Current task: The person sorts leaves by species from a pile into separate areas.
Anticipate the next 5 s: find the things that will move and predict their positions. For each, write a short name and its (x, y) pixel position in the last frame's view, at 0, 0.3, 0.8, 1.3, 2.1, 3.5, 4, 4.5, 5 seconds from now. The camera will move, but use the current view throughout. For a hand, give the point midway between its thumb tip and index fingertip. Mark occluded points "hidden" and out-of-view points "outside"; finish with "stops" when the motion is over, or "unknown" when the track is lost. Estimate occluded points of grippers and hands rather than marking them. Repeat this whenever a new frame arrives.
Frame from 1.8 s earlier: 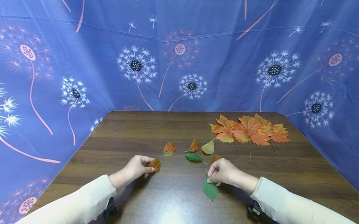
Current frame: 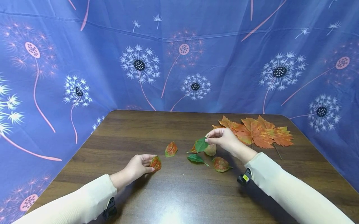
green serrated leaf: (201, 145) (201, 138) (205, 128) (204, 125) (202, 129) stops
right hand: (210, 140) (210, 134) (212, 125) (210, 123) (209, 130) (211, 126) (209, 129) (201, 146) (201, 159)

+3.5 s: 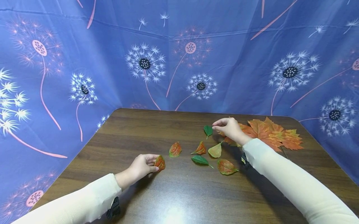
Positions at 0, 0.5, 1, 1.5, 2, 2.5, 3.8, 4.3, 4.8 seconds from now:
green veined leaf: (200, 160) (200, 160) (200, 160) (198, 160) (199, 162) (197, 155) (201, 128) (200, 130) (201, 131)
right hand: (217, 127) (215, 130) (206, 148) (206, 161) (208, 165) (206, 158) (208, 130) (209, 131) (212, 129)

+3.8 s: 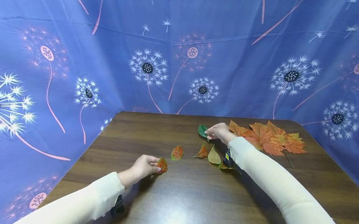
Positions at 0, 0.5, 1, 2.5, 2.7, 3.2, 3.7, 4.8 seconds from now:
orange-green leaf with stem: (224, 166) (224, 166) (224, 166) (224, 166) (224, 166) (224, 166) (238, 170) (237, 175)
right hand: (210, 133) (211, 134) (214, 132) (222, 147) (224, 152) (230, 159) (233, 164) (237, 172)

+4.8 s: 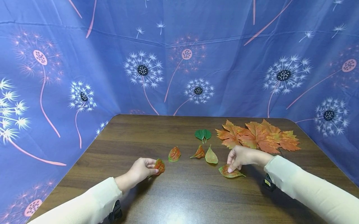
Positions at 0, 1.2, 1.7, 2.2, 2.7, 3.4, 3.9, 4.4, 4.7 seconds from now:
orange-green leaf with stem: (230, 171) (220, 152) (208, 132) (196, 125) (190, 122) (182, 122) (181, 126) stops
right hand: (233, 171) (224, 151) (214, 132) (202, 124) (196, 121) (186, 120) (185, 123) (187, 121) (187, 121)

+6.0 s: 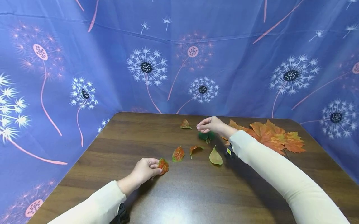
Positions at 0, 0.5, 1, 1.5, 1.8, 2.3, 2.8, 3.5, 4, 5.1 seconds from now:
curled orange leaf with stem: (195, 149) (195, 149) (194, 149) (193, 149) (191, 143) (187, 134) (186, 132) stops
right hand: (201, 128) (200, 142) (203, 148) (202, 146) (200, 142) (196, 135) (195, 132) (193, 133) (195, 131) (205, 136)

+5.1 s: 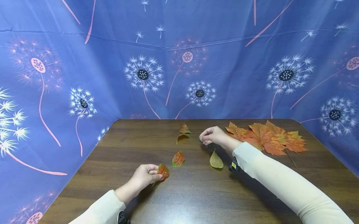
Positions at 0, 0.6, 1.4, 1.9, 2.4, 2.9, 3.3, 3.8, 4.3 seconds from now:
orange leaf with pale yellow underside: (216, 161) (216, 161) (215, 157) (215, 158) (218, 157) (216, 152) (212, 149) (204, 143) (196, 133)
right hand: (204, 139) (214, 142) (222, 162) (222, 163) (222, 159) (222, 153) (217, 150) (211, 144) (201, 134)

